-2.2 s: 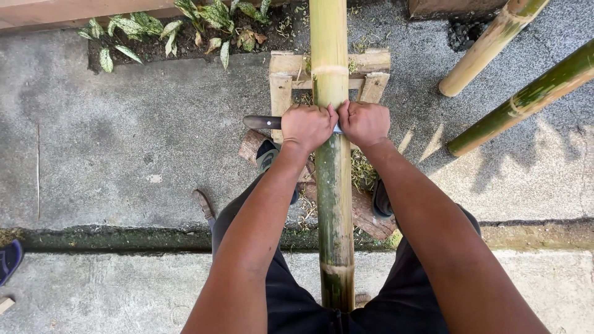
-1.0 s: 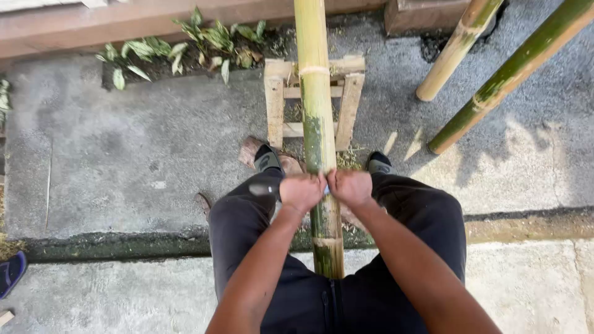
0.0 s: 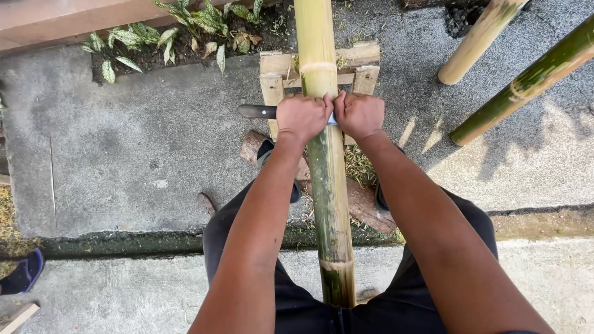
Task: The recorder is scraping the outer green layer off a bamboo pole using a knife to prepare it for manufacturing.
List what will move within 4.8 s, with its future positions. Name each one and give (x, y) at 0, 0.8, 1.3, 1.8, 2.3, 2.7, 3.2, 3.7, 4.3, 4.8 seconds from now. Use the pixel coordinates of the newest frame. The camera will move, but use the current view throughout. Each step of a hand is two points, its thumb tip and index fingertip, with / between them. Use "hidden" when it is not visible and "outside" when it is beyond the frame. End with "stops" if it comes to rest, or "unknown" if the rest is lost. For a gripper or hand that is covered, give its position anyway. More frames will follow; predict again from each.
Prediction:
kitchen knife with dark handle: (308, 116) (307, 167) (311, 228) (306, 117) (306, 119) (308, 153) (313, 217) (308, 108) (309, 106) (311, 121)
left hand: (327, 98)/(314, 118) (324, 148)/(313, 164) (326, 209)/(315, 220) (323, 97)/(309, 118) (325, 99)/(312, 117) (326, 135)/(315, 149) (327, 196)/(316, 210) (330, 90)/(314, 107) (330, 88)/(315, 107) (331, 103)/(316, 122)
right hand: (340, 92)/(345, 110) (338, 143)/(343, 157) (338, 203)/(346, 214) (338, 92)/(344, 112) (337, 95)/(341, 111) (340, 130)/(345, 145) (339, 192)/(349, 207) (343, 87)/(347, 105) (343, 85)/(347, 103) (343, 100)/(348, 117)

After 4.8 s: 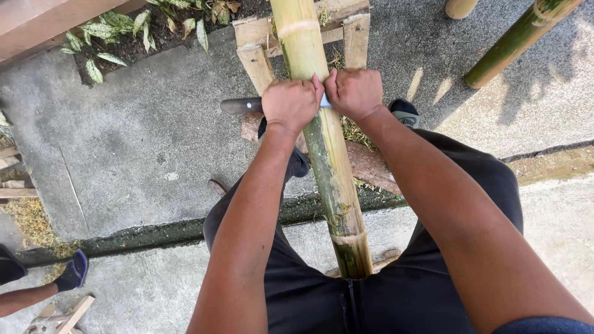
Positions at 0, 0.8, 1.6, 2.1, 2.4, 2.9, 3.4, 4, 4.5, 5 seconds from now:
kitchen knife with dark handle: (298, 102) (291, 80) (296, 110) (293, 80) (298, 109) (298, 115) (296, 90) (292, 106) (294, 112) (293, 113)
left hand: (316, 78)/(304, 102) (311, 56)/(298, 82) (314, 87)/(303, 106) (314, 58)/(302, 82) (316, 86)/(303, 106) (316, 91)/(305, 109) (315, 66)/(302, 90) (309, 81)/(298, 101) (311, 89)/(299, 108) (310, 92)/(299, 110)
right hand: (329, 72)/(339, 90) (325, 52)/(334, 71) (328, 80)/(336, 98) (329, 54)/(337, 74) (330, 78)/(338, 95) (331, 85)/(338, 102) (331, 61)/(340, 82) (324, 74)/(332, 91) (326, 82)/(335, 99) (325, 86)/(333, 102)

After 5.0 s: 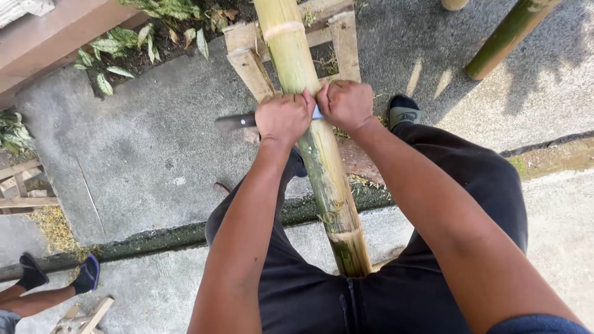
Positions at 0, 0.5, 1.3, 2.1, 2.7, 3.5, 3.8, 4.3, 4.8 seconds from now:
kitchen knife with dark handle: (291, 115) (302, 162) (295, 139) (298, 131) (304, 144) (319, 193) (322, 193) (322, 196) (314, 167)
left hand: (306, 92)/(297, 111) (316, 139)/(308, 156) (308, 115)/(300, 133) (312, 108)/(303, 127) (318, 124)/(308, 142) (332, 173)/(325, 186) (336, 173)/(327, 186) (338, 177)/(329, 190) (328, 148)/(320, 161)
right hand: (321, 85)/(331, 102) (330, 132)/(341, 145) (324, 106)/(334, 122) (328, 104)/(338, 119) (332, 118)/(342, 134) (346, 166)/(356, 178) (349, 169)/(360, 181) (350, 170)/(361, 183) (343, 142)/(353, 153)

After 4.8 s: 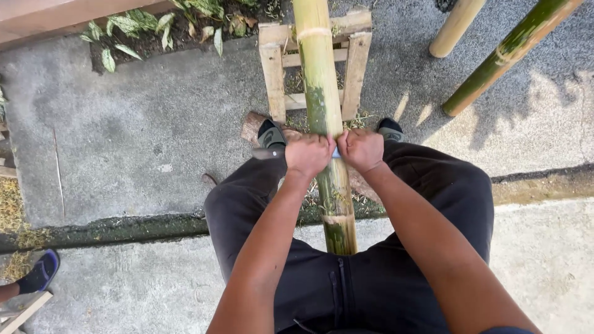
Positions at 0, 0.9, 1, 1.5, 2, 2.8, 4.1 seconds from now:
kitchen knife with dark handle: (314, 152) (315, 170) (315, 166) (315, 170) (315, 157) (315, 167) (321, 168)
left hand: (329, 135)/(319, 148) (331, 153)/(321, 166) (331, 147)/(321, 159) (331, 150)/(320, 164) (332, 141)/(321, 154) (330, 147)/(319, 160) (337, 153)/(327, 165)
right hand: (342, 132)/(348, 145) (343, 148)/(350, 161) (344, 142)/(349, 155) (344, 145)/(350, 158) (344, 136)/(350, 149) (344, 141)/(350, 155) (349, 149)/(355, 162)

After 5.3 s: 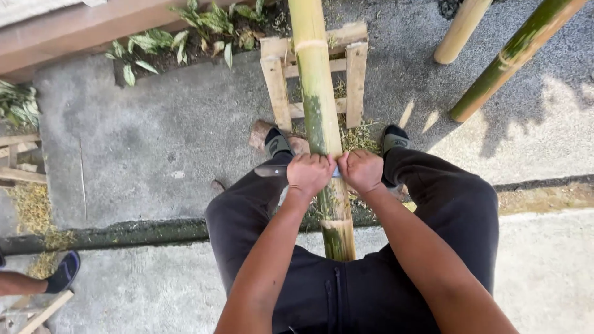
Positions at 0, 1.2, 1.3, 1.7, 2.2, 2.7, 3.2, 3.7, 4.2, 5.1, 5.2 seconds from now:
kitchen knife with dark handle: (316, 172) (319, 173) (320, 167) (321, 167) (324, 185) (305, 128) (382, 89) (369, 96) (356, 101) (289, 118) (284, 102)
partly scraped green bamboo pole: (319, 106) (319, 106) (319, 106) (319, 106) (319, 106) (319, 106) (319, 106) (319, 106) (316, 108) (298, 116) (298, 116)
left hand: (331, 158)/(321, 170) (337, 159)/(325, 170) (338, 158)/(325, 169) (337, 156)/(326, 168) (337, 166)/(327, 177) (299, 128)/(310, 151) (359, 154)/(339, 133) (366, 191)/(362, 190) (337, 153)/(334, 146) (293, 108)/(283, 125) (303, 87)/(287, 108)
right hand: (343, 154)/(349, 165) (348, 155)/(353, 166) (348, 155)/(353, 167) (349, 152)/(354, 165) (347, 163)/(356, 174) (378, 146)/(378, 145) (367, 133)/(369, 137) (360, 125)/(367, 132) (344, 145)/(350, 149) (330, 89)/(336, 91) (309, 62)/(324, 67)

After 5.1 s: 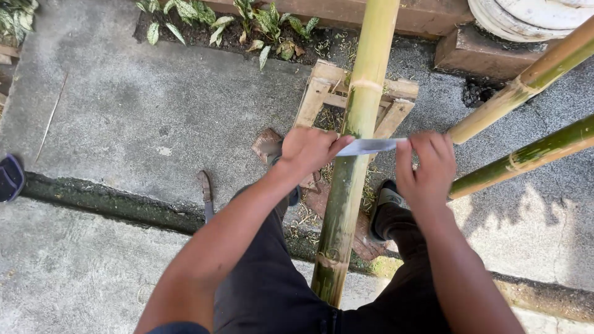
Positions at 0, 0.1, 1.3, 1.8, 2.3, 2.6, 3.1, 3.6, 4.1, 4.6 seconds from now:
kitchen knife with dark handle: (343, 147) (336, 128) (340, 121) (341, 122) (340, 126) (339, 134) (338, 151) (337, 176) (332, 212) (330, 219)
left hand: (350, 138)/(326, 149) (360, 122)/(332, 134) (359, 102)/(343, 125) (358, 107)/(344, 127) (357, 112)/(342, 132) (356, 120)/(341, 141) (354, 137)/(340, 157) (352, 163)/(338, 180) (346, 197)/(333, 212) (345, 206)/(329, 223)
right hand: (404, 140)/(407, 143) (380, 105)/(389, 114) (372, 104)/(374, 121) (372, 105)/(375, 122) (373, 111)/(375, 127) (372, 119)/(374, 135) (370, 137)/(373, 151) (370, 164)/(371, 177) (364, 199)/(366, 212) (360, 206)/(366, 222)

